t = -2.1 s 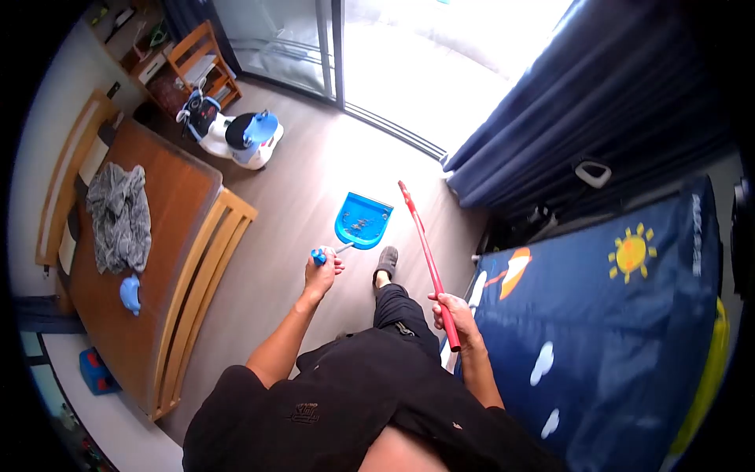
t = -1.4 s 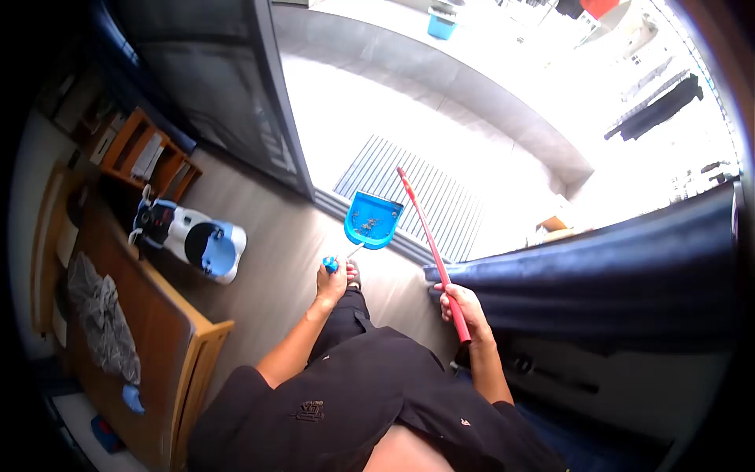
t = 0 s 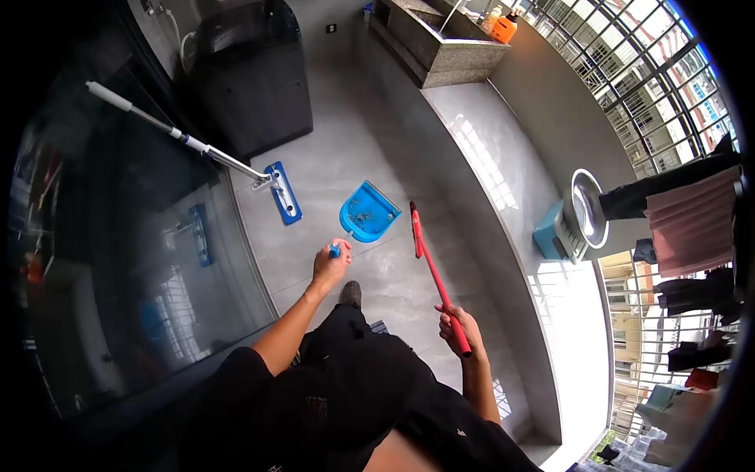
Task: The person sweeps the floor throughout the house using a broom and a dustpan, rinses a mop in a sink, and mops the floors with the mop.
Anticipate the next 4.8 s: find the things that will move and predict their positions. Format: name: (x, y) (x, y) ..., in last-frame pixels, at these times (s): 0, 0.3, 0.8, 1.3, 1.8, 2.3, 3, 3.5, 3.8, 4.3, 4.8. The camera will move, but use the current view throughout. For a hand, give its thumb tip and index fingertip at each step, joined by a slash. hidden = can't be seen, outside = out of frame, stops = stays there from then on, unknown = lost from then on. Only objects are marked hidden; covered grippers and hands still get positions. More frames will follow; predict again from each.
blue long-handled dustpan: (367, 215) (370, 171) (360, 120) (356, 86) (343, 67) (338, 64) (349, 62) stops
red broom: (435, 275) (434, 197) (418, 96) (389, 47) (373, 27) (365, 27) (364, 28) (362, 17) (365, 18) (360, 25) (360, 25)
left hand: (343, 246)/(347, 253) (354, 149)/(353, 152) (360, 58)/(359, 61) (354, 23)/(353, 26) (349, 10)/(349, 12) (343, 9)/(343, 10) (357, 9)/(357, 10) (358, 11)/(357, 12) (349, 14)/(346, 15) (345, 16)/(346, 18) (349, 24)/(352, 26)
right hand: (450, 307)/(438, 310) (450, 199)/(439, 204) (430, 69)/(424, 73) (395, 19)/(390, 21) (379, 2)/(376, 2) (366, 5)/(365, 4) (366, 5)/(367, 5) (367, 1)/(364, 1) (370, 3)/(364, 4) outside (454, 46)/(451, 46)

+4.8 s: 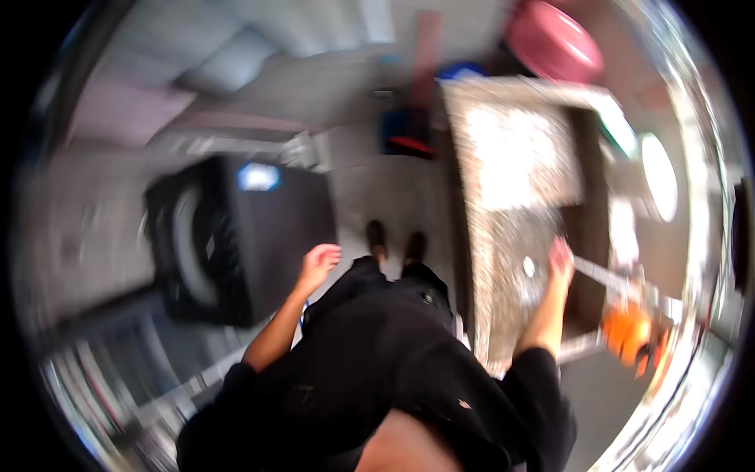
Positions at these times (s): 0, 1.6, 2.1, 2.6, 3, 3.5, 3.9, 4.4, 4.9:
flat mop with blue head and white-steel handle: hidden (204, 409) outside outside outside outside (394, 431) (372, 419) (371, 409)
left hand: (330, 252)/(337, 250) (179, 417)/(188, 422) outside unknown
right hand: (566, 248)/(562, 240) (330, 346)/(333, 335) (297, 417)/(303, 420) unknown

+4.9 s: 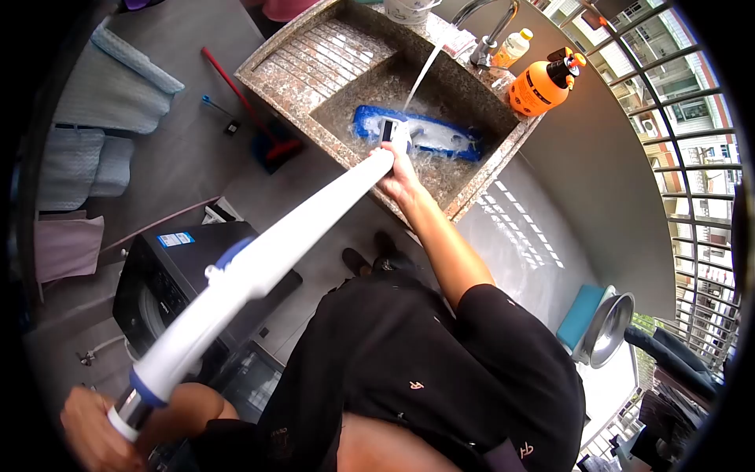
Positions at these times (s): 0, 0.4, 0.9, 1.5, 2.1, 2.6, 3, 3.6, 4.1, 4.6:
flat mop with blue head and white-steel handle: (250, 271) (253, 275) (249, 275) (243, 277) (244, 249) (213, 291) (206, 353) (160, 290) (132, 236) (181, 257)
left hand: outside/(124, 465) (110, 471)/(115, 458) stops
right hand: (385, 137)/(381, 140) (381, 136)/(377, 139) (382, 134)/(379, 136) (375, 139)/(372, 143) (379, 134)/(375, 140) (376, 139)/(371, 145) (376, 135)/(361, 146) unknown

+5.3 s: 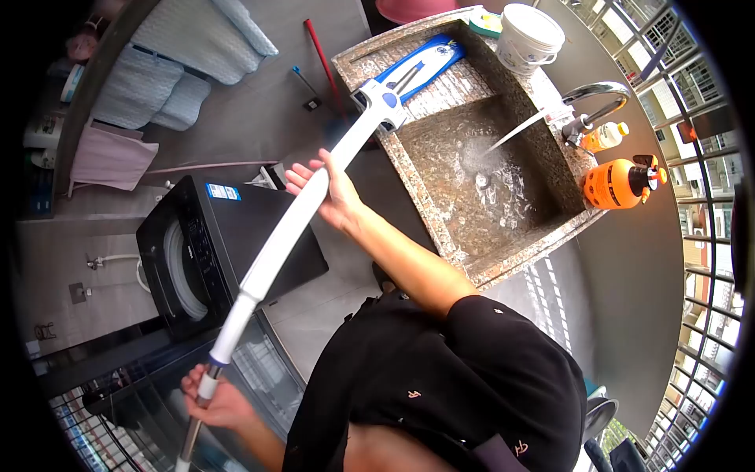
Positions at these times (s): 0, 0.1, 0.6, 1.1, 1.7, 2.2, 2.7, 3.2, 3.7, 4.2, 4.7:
flat mop with blue head and white-steel handle: (269, 265) (284, 283) (298, 287) (304, 311) (295, 302) (288, 286) (286, 281) (256, 318) (256, 329) (264, 326) (272, 296)
left hand: (187, 396)/(193, 382) (220, 386)/(226, 364) (276, 355)/(268, 355) (291, 364)/(288, 367) (266, 403)/(264, 402) (250, 428)/(251, 423) (252, 408)/(244, 406) (229, 384)/(221, 374) (237, 367)/(232, 362) (253, 371)/(246, 369) (251, 397)/(245, 396)
right hand: (328, 148)/(316, 160) (325, 175)/(319, 186) (320, 207)/(321, 212) (290, 302)/(296, 305) (304, 253)/(308, 255) (338, 158)/(345, 158) (321, 176)/(324, 178) (264, 278)/(257, 273) (247, 323)/(243, 325) (253, 312)/(252, 314) (284, 232)/(289, 235)

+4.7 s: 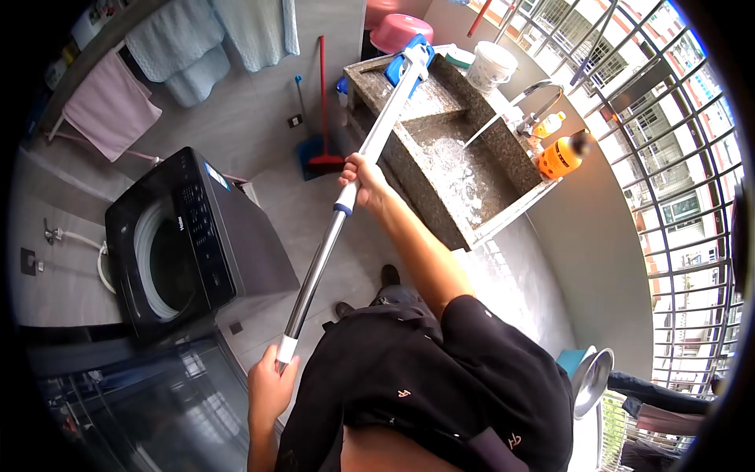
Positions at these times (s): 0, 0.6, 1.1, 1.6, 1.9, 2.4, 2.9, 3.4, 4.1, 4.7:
flat mop with blue head and white-steel handle: (346, 202) (343, 192) (344, 196) (339, 238) (336, 254) (316, 239) (346, 198) (352, 206) (326, 248) (303, 245)
left hand: (297, 357)/(284, 360) (226, 415)/(212, 400) (216, 415)/(214, 405) (297, 379)/(296, 378) (314, 353)/(315, 352) (263, 366)/(252, 347) (241, 418)/(229, 399) (289, 393)/(285, 388) (310, 351)/(308, 350) (283, 355)/(279, 352)
right hand: (345, 160)/(351, 162) (384, 107)/(386, 113) (395, 107)/(383, 118) (335, 198)/(338, 204) (319, 256)/(323, 257) (333, 175)/(325, 190) (382, 110)/(370, 121) (356, 155)/(358, 161) (307, 261)/(309, 267) (312, 257)/(308, 262)

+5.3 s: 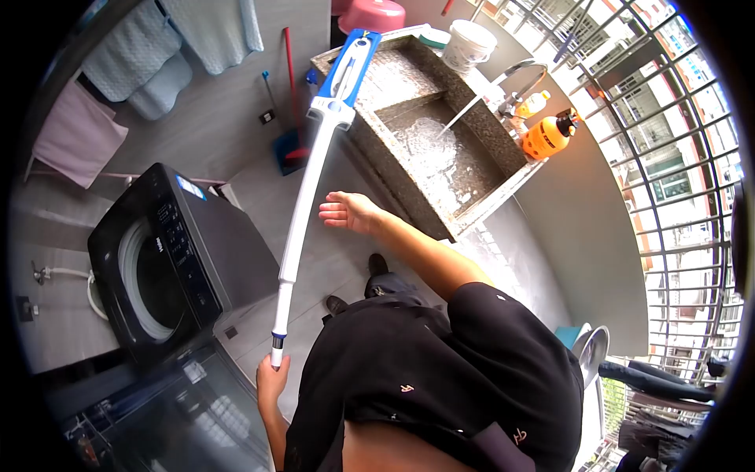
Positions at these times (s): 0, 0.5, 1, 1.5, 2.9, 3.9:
flat mop with blue head and white-steel handle: (291, 257) (292, 251) (307, 241) (316, 220) hidden hidden
left hand: (288, 358)/(278, 365) (292, 348)/(286, 357) (323, 364)/(320, 376) (347, 354)/(346, 365) unknown
right hand: (333, 195)/(328, 199) (388, 193)/(381, 196) (372, 185)/(364, 198) (515, 112)/(510, 115) stops

